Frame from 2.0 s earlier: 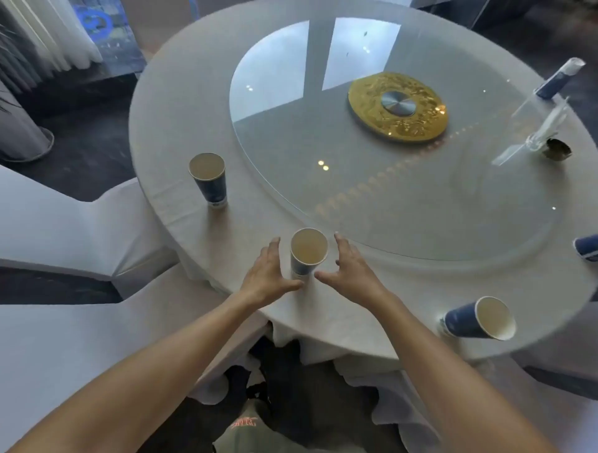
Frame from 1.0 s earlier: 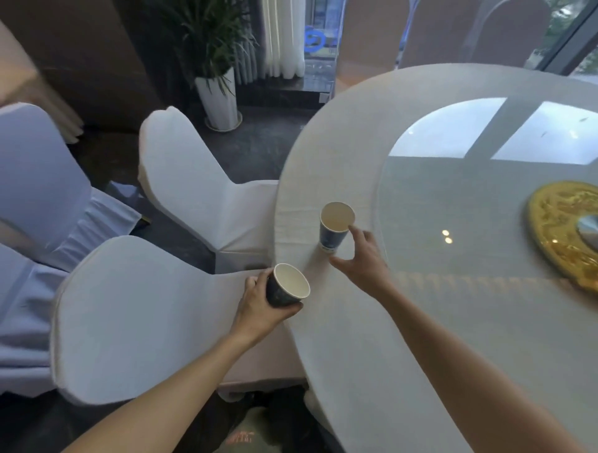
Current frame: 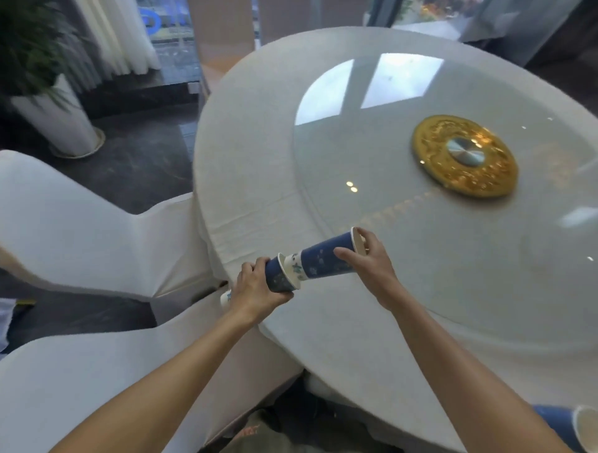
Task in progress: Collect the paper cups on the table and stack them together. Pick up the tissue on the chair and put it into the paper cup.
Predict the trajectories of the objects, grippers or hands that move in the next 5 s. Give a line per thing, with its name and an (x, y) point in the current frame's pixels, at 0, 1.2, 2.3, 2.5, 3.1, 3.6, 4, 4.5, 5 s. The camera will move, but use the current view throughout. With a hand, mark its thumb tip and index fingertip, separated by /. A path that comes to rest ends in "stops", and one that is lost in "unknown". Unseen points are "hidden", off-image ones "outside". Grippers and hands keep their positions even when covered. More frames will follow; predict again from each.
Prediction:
blue paper cup: (276, 276) (525, 434) outside outside outside outside outside outside outside
blue paper cup: (326, 256) (520, 421) outside outside outside outside outside outside outside
blue paper cup: (566, 428) (566, 428) outside outside outside outside outside outside outside
left hand: (293, 293)/(271, 260) outside/(514, 402) outside outside outside outside outside outside outside
right hand: (334, 248)/(351, 230) (559, 432)/(594, 398) outside outside outside outside outside outside outside

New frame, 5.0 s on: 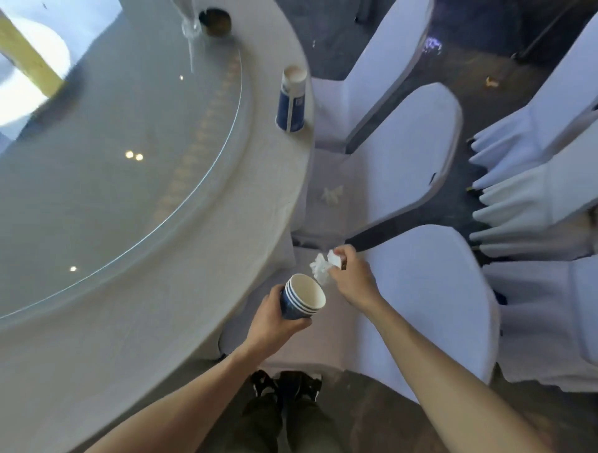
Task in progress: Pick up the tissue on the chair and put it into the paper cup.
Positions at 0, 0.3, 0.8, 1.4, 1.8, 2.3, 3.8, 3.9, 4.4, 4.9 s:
blue paper cup: (293, 305) (316, 295) (439, 373) (472, 322) (481, 236) (472, 182) (353, 198) (352, 200) (362, 176) (369, 111)
blue paper cup: (306, 292) (332, 281) (462, 352) (506, 308) (498, 213) (475, 155) (342, 189) (341, 191) (353, 166) (361, 99)
crumpled white tissue: (324, 266) (344, 271) hidden hidden hidden hidden (353, 182) (353, 184) (367, 158) hidden
crumpled white tissue: (333, 194) (333, 194) (333, 194) (333, 194) (333, 194) hidden hidden hidden (338, 156) (352, 104)
left hand: (311, 322)/(292, 290) (342, 314)/(319, 275) (484, 398)/(436, 341) (514, 331)/(457, 297) (525, 238)/(472, 219) (499, 176)/(460, 163) (360, 184)/(334, 200) (361, 187)/(335, 201) (372, 163)/(347, 176) (381, 93)/(353, 108)
right hand: (329, 263)/(334, 254) (353, 268)/(347, 259) (503, 399)/(493, 413) (537, 334)/(500, 272) (501, 232)/(479, 178) (488, 171)/(440, 134) (350, 193)/(331, 202) (350, 195)/(337, 201) (338, 150)/(342, 150) (364, 89)/(363, 94)

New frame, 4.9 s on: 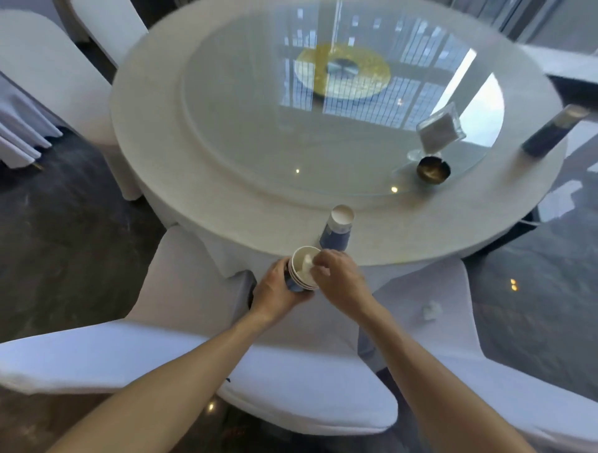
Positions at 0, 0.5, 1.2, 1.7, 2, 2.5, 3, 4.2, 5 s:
blue paper cup: (294, 279) (303, 276) (286, 257) (319, 235) (362, 233) (501, 287) (564, 336) (424, 297) (438, 309)
blue paper cup: (305, 267) (312, 261) (290, 237) (317, 211) (352, 203) (489, 252) (560, 310) (424, 286) (439, 299)
blue paper cup: (337, 230) (337, 230) (337, 230) (368, 252) (401, 282) (490, 319) (558, 353) hidden hidden
crumpled white tissue: (313, 268) (316, 270) (294, 242) (320, 215) hidden hidden hidden (431, 290) (445, 302)
crumpled white tissue: (431, 311) (431, 311) (431, 311) (431, 311) (431, 311) (431, 311) (431, 311) (431, 311) (449, 326)
left hand: (318, 293)/(300, 264) (323, 287)/(301, 260) (303, 261)/(277, 229) (334, 236)/(309, 204) (372, 228)/(339, 190) (514, 285)/(480, 234) (588, 356)/(543, 287) (436, 305)/(412, 278) (448, 319)/(431, 292)
right hand: (315, 268)/(315, 273) (333, 240)/(324, 230) (343, 230)/(331, 215) (377, 269)/(388, 256) (407, 312)/(420, 292) (499, 365)/(508, 326) (557, 390)/(568, 349) (450, 321)/(450, 295) (455, 324)/(454, 325)

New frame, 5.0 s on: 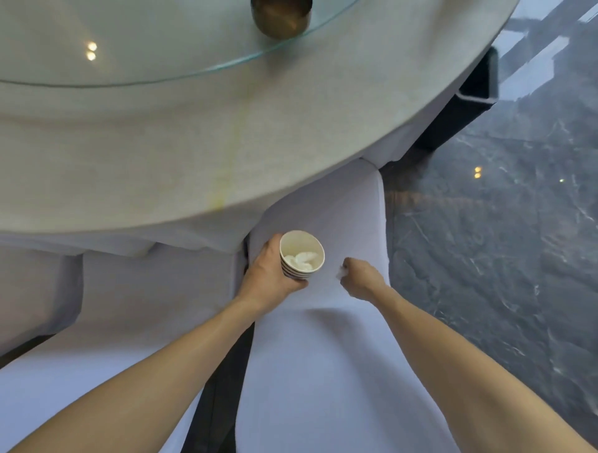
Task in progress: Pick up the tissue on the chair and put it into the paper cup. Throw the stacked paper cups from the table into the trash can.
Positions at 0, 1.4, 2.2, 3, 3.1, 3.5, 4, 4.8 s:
blue paper cup: (297, 269) hidden hidden outside outside outside outside outside
blue paper cup: (302, 253) outside outside outside outside outside outside outside
crumpled white tissue: (343, 272) hidden hidden outside outside outside outside outside
left hand: (309, 283)/(293, 241) outside outside outside outside outside outside outside
right hand: (346, 270)/(348, 270) outside outside outside outside outside outside outside

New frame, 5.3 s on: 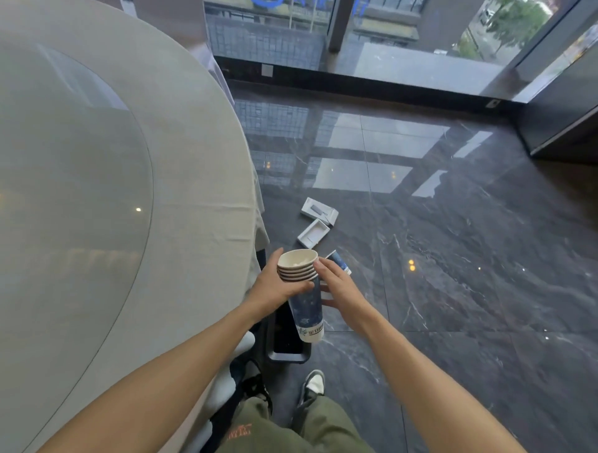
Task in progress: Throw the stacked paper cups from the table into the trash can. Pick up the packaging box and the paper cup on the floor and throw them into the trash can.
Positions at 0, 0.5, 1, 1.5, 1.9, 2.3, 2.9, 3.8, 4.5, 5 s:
blue paper cup: (299, 275) (300, 294) hidden hidden hidden hidden hidden hidden hidden hidden
blue paper cup: (298, 261) (299, 281) (290, 318) (292, 325) (295, 308) hidden hidden hidden hidden hidden
blue paper cup: (306, 310) (301, 315) (294, 340) hidden hidden hidden hidden hidden hidden hidden
crumpled white tissue: (291, 270) (300, 284) (291, 320) (292, 327) hidden hidden hidden hidden hidden hidden
left hand: (315, 284)/(290, 253) (310, 304)/(291, 284) (300, 333)/(283, 317) (292, 342)/(284, 327) (292, 323)/(290, 309) (345, 272)/(326, 254) (398, 228)/(371, 206) (363, 188)/(342, 184) (336, 212)/(316, 205) (315, 234)/(306, 227)
right hand: (314, 260)/(309, 260) (310, 284)/(306, 281) (300, 322)/(296, 315) (304, 333)/(297, 328) (313, 316)/(309, 314) (363, 275)/(363, 264) (415, 230)/(417, 203) (383, 185)/(383, 169) (343, 209)/(343, 193) (327, 222)/(330, 212)

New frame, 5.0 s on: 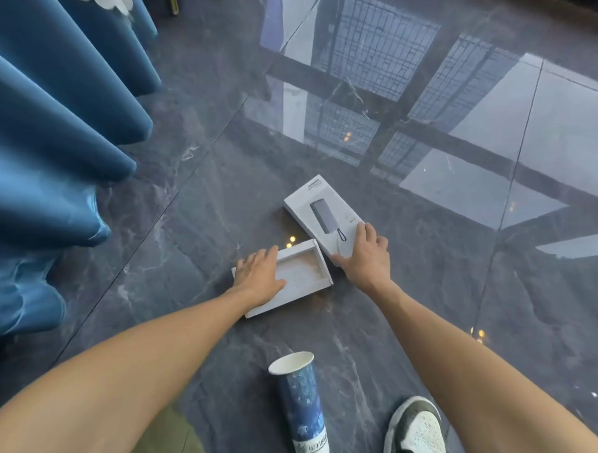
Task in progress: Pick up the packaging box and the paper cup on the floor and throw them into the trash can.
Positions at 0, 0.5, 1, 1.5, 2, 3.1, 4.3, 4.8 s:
blue paper cup: (301, 402) (301, 402) (301, 402) (301, 402) (337, 355) hidden hidden hidden
white printed packaging box: (325, 217) (337, 222) (288, 248) (271, 256) (284, 271) hidden hidden hidden
white inner box tray: (292, 276) (277, 284) (261, 285) (238, 266) (249, 269) hidden hidden hidden
left hand: (284, 278)/(275, 248) (268, 276)/(254, 270) (281, 241)/(272, 260) (265, 259)/(243, 259) (280, 282)/(251, 263) unknown
right hand: (335, 257)/(358, 233) (326, 260)/(361, 242) (284, 305)/(316, 266) (295, 371)/(331, 333) (322, 353)/(353, 344) unknown

